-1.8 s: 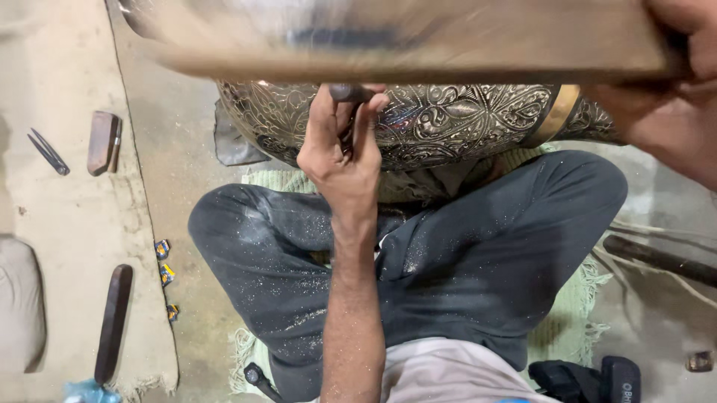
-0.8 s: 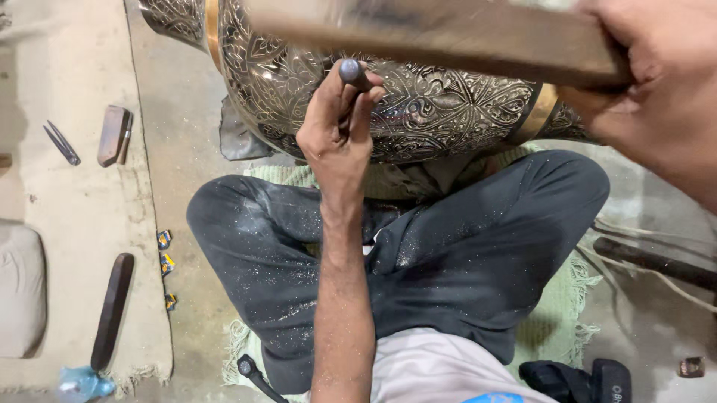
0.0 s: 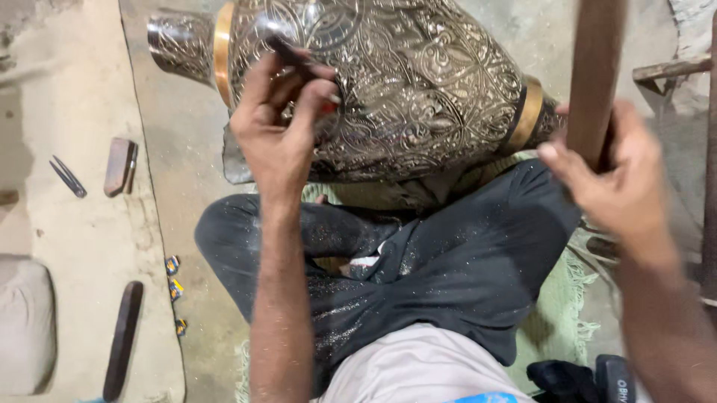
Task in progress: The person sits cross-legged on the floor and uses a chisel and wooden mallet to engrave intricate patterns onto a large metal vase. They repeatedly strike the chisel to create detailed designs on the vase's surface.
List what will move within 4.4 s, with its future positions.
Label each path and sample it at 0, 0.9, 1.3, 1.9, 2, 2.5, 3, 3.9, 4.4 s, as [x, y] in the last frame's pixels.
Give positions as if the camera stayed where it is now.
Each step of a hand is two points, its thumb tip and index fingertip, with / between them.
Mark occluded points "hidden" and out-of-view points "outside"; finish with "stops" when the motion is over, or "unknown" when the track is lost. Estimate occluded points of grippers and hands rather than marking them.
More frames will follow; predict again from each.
dark metal chisel: [300, 63] [403, 69] [411, 74] [424, 79] [425, 78] [427, 89] [434, 101] [435, 121] [436, 126]
wooden mallet stick: [596, 73] [582, 86] [550, 76] [542, 93] [548, 89] [499, 106] [572, 116] [507, 143] [554, 159]
left hand: [320, 85]/[303, 59] [399, 87]/[408, 37] [408, 93]/[407, 54] [411, 96]/[429, 49] [415, 96]/[433, 49] [418, 106]/[446, 64] [418, 110]/[451, 81] [415, 116]/[459, 98] [420, 127]/[456, 111]
right hand: [545, 149]/[567, 121] [568, 165]/[578, 145] [555, 148]/[564, 102] [547, 168]/[552, 141] [538, 169]/[543, 144] [517, 171]/[528, 153] [495, 178]/[508, 176] [471, 196]/[484, 198] [464, 199]/[478, 206]

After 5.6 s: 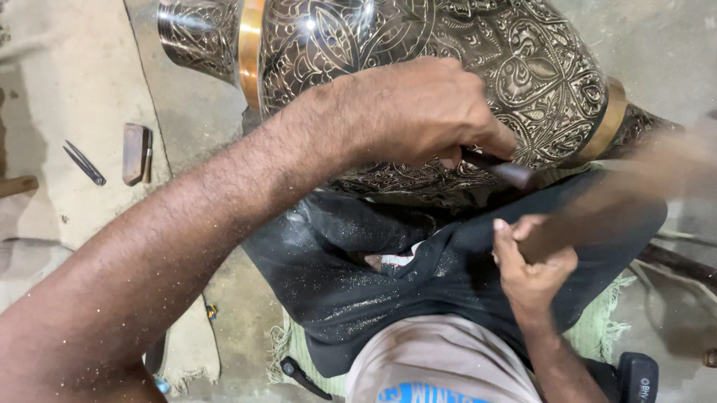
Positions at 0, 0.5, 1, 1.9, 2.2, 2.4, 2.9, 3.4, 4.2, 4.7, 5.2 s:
dark metal chisel: [484, 163] [483, 162] [481, 160] [474, 155] [472, 146] [468, 141] [464, 112] [561, 78] [567, 113] [559, 115] [554, 112]
wooden mallet stick: [616, 196] [617, 219] [578, 181] [613, 238] [560, 160] [558, 161] [591, 162] [678, 192] [607, 153] [707, 142] [606, 119]
left hand: [463, 155]/[509, 148] [465, 152]/[494, 147] [460, 155]/[487, 146] [453, 151]/[500, 137] [450, 145]/[492, 126] [444, 148]/[480, 127] [447, 120]/[481, 87] [540, 108]/[575, 44] [544, 128]/[599, 84] [541, 136]/[588, 87] [535, 133]/[578, 88]
right hand: [496, 224]/[513, 230] [491, 224]/[508, 233] [486, 221]/[502, 230] [486, 219]/[506, 229] [488, 216]/[509, 222] [492, 215]/[514, 221] [535, 214]/[550, 220] [579, 254]/[592, 246] [594, 219]/[611, 204] [595, 196]/[609, 189] [598, 193]/[612, 177]

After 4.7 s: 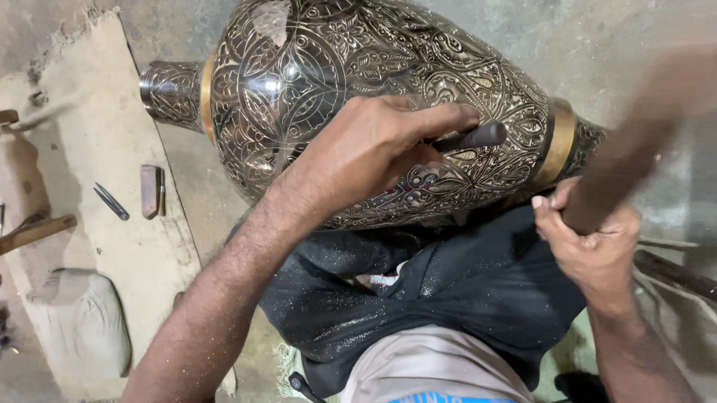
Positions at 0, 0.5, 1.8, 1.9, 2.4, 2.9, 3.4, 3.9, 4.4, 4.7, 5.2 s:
dark metal chisel: [457, 141] [454, 138] [455, 144] [456, 143] [453, 143] [454, 151] [452, 156] [451, 164] [447, 171] [444, 179] [447, 184]
wooden mallet stick: [636, 140] [534, 127] [647, 148] [556, 140] [603, 123] [632, 183] [554, 145] [627, 182] [549, 165] [610, 188] [619, 243]
left hand: [446, 160]/[475, 114] [443, 158]/[469, 115] [438, 152]/[468, 124] [441, 154]/[470, 124] [437, 159]/[460, 130] [431, 159]/[459, 131] [433, 162]/[462, 135] [425, 154]/[471, 140] [414, 156]/[472, 149] [427, 163]/[468, 156] [425, 174]/[456, 171]
right hand: [538, 200]/[551, 193] [535, 199]/[546, 182] [528, 201]/[545, 200] [526, 202]/[542, 203] [527, 200]/[544, 204] [514, 203]/[535, 202] [505, 205]/[526, 205] [503, 210]/[523, 213] [490, 215]/[508, 222] [491, 217]/[507, 225] [484, 224]/[502, 231]

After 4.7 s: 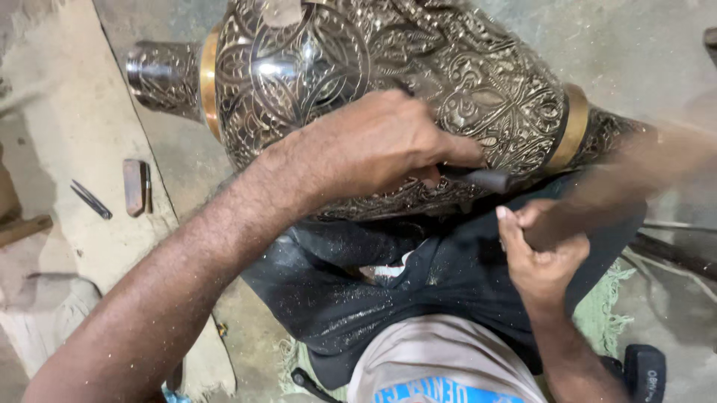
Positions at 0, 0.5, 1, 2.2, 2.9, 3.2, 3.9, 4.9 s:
dark metal chisel: [459, 175] [462, 180] [459, 181] [468, 20] outside [99, 116] [115, 61] [30, 103]
wooden mallet stick: [616, 185] [630, 238] [536, 195] [678, 237] [515, 326] [500, 337] stops
large engraved metal vase: [379, 98] [379, 98] [379, 98] [379, 98] [379, 98] [379, 98] [393, 118] [400, 102]
left hand: [442, 158]/[485, 152] [439, 170]/[472, 166] [435, 172]/[468, 167] [449, 69]/outside [37, 24]/outside [48, 99]/[83, 84] [66, 59]/[127, 43] [21, 79]/outside
right hand: [499, 213]/[515, 222] [492, 220]/[511, 227] [483, 222]/[503, 231] [573, 277]/[574, 239] [534, 338]/[519, 309] [682, 173]/[686, 158] [713, 115]/[649, 123] [580, 254]/[596, 233]

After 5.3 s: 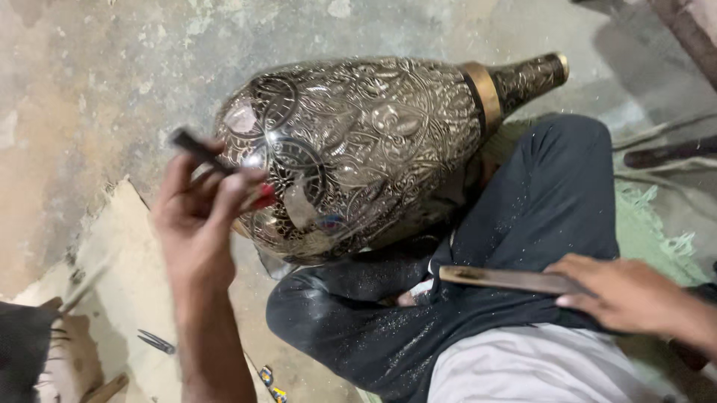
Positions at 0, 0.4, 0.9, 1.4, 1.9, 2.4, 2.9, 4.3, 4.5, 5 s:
dark metal chisel: [220, 165] [374, 158] [397, 157] [405, 165] [409, 165] [413, 168] [418, 168] [416, 174] [419, 171] [406, 171]
wooden mallet stick: [521, 281] [611, 197] [550, 196] [519, 183] [518, 175] [527, 171] [505, 170] [477, 162] [477, 163] [513, 166]
left hand: [236, 181]/[217, 149] [377, 176]/[370, 130] [392, 172]/[397, 136] [394, 181]/[405, 145] [402, 182]/[410, 146] [406, 184]/[416, 147] [409, 183]/[418, 149] [405, 187]/[419, 157] [412, 187]/[420, 155] [400, 187]/[407, 154]
right hand: [572, 306]/[551, 268] [590, 278]/[565, 256] [551, 282]/[539, 261] [533, 265]/[542, 232] [526, 250]/[536, 218] [529, 242]/[541, 210] [522, 227]/[526, 221] [506, 233]/[510, 211] [509, 229]/[516, 216] [492, 221]/[503, 214]

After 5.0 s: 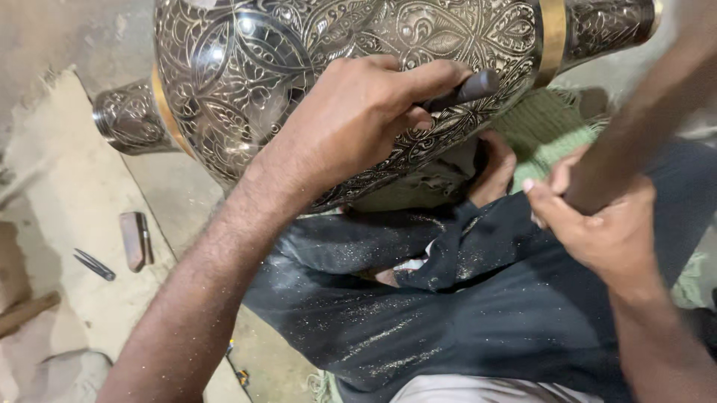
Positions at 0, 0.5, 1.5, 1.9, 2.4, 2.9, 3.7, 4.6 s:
dark metal chisel: [450, 97] [451, 98] [447, 101] [440, 106] [440, 119] [438, 124] [441, 145] [412, 116]
wooden mallet stick: [650, 112] [571, 88] [575, 91] [552, 92] [637, 158] [539, 108] [518, 144] [480, 117]
left hand: [435, 120]/[460, 72] [431, 108]/[463, 70] [429, 120]/[458, 75] [425, 124]/[452, 80] [424, 131]/[454, 91] [416, 135]/[454, 100] [402, 141]/[444, 125] [387, 122]/[416, 89]
right hand: [532, 186]/[551, 180] [530, 179]/[550, 175] [521, 183]/[536, 176] [508, 183]/[527, 185] [494, 193]/[514, 199] [483, 199]/[502, 207] [464, 211]/[480, 232] [547, 203]/[565, 181]

